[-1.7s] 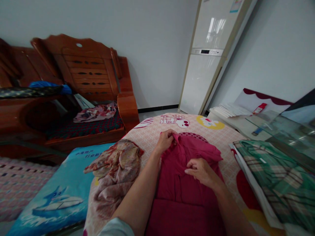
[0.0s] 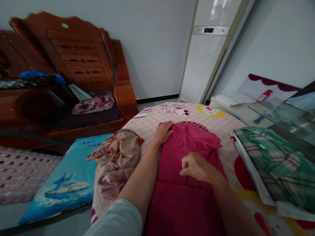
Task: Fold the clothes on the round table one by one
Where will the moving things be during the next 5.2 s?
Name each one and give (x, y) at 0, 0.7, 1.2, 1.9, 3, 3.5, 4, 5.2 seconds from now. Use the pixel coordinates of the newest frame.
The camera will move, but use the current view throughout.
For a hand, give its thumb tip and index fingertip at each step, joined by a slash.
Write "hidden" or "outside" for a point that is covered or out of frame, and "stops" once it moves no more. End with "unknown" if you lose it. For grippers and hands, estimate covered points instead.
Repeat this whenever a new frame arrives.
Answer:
magenta shirt: (186, 174) (192, 172) (192, 171) (191, 171) (192, 170) (191, 171) (186, 171) (187, 170)
left hand: (172, 132)/(174, 124) (201, 141)/(206, 139) (206, 152)/(211, 146) (185, 135)/(184, 127) (192, 135)/(193, 134) (189, 136)/(191, 130) (187, 136)/(192, 129) (188, 129)/(183, 119)
right hand: (182, 172)/(186, 172) (218, 145)/(215, 143) (218, 137)/(213, 135) (214, 138)/(211, 136) (213, 124)/(209, 123) (210, 126)/(207, 124) (203, 141)/(198, 134) (195, 148)/(191, 146)

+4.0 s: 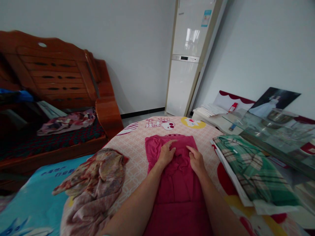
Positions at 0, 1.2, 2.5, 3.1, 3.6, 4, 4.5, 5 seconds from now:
left hand: (174, 149)/(178, 141) (174, 142)/(169, 133) (176, 155)/(175, 141) (175, 152)/(177, 143) (176, 158)/(172, 140) (171, 146)/(171, 137) (173, 144)/(173, 142) (170, 139)/(172, 140)
right hand: (189, 152)/(185, 146) (182, 161)/(178, 159) (184, 157)/(181, 148) (184, 157)/(181, 147) (179, 159)/(179, 149) unknown

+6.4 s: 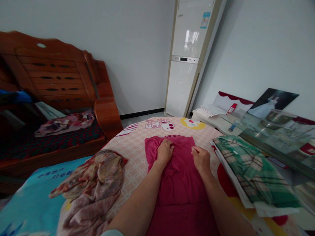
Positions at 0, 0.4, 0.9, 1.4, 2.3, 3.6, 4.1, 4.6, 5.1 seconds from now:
left hand: (173, 146)/(173, 145) (173, 148)/(173, 145) (173, 147)/(175, 146) (175, 148)/(174, 144) (161, 138)/(163, 134) (170, 141)/(170, 141) (187, 146)/(188, 145) (163, 141)/(165, 139) (165, 142)/(167, 141)
right hand: (193, 148)/(190, 148) (188, 137)/(185, 136) (191, 137)/(188, 139) (186, 146)/(183, 143) (175, 164)/(172, 160) (180, 163)/(177, 159) (192, 168)/(190, 168) (180, 167)/(173, 165) (179, 169)/(176, 170)

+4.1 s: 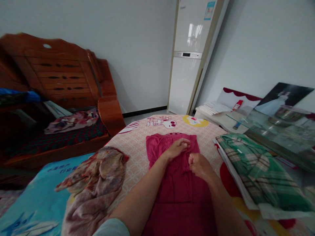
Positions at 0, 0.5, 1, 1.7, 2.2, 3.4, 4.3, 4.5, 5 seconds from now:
left hand: (189, 144)/(190, 143) (164, 138)/(167, 136) (166, 139)/(168, 139) (175, 144)/(184, 140) (146, 136)/(147, 135) (149, 134)/(151, 132) (163, 135)/(166, 135) (158, 135)/(161, 134) (156, 138)/(158, 137)
right hand: (194, 166)/(191, 166) (181, 165)/(174, 163) (180, 167)/(177, 167) (175, 162)/(179, 167) (172, 167)/(169, 169) stops

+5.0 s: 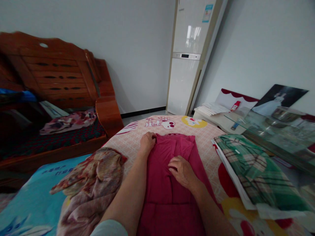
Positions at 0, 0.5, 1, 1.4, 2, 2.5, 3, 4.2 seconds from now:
left hand: (154, 139)/(156, 137) (153, 135)/(155, 135) (164, 136)/(167, 135) (169, 143)/(174, 138) (170, 146)/(179, 140) (170, 147)/(178, 140) (173, 147)/(175, 143) (176, 152)/(176, 142)
right hand: (170, 169)/(168, 170) (170, 169)/(168, 170) (170, 169)/(168, 170) (170, 169)/(168, 171) (169, 170)/(168, 171) (169, 171)/(167, 170) (169, 170)/(168, 170) (186, 154)/(186, 150)

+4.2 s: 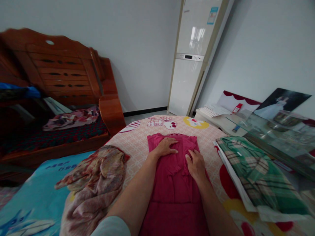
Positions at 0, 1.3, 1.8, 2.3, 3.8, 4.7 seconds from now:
left hand: (178, 153)/(178, 142) (178, 153)/(179, 142) (178, 153)/(179, 142) (172, 143)/(174, 140) (151, 137)/(153, 134) (172, 141)/(176, 142)
right hand: (187, 154)/(187, 150) (186, 152)/(187, 147) (188, 150)/(188, 148) (189, 151)/(188, 146) (172, 171)/(173, 176) (177, 171)/(172, 174)

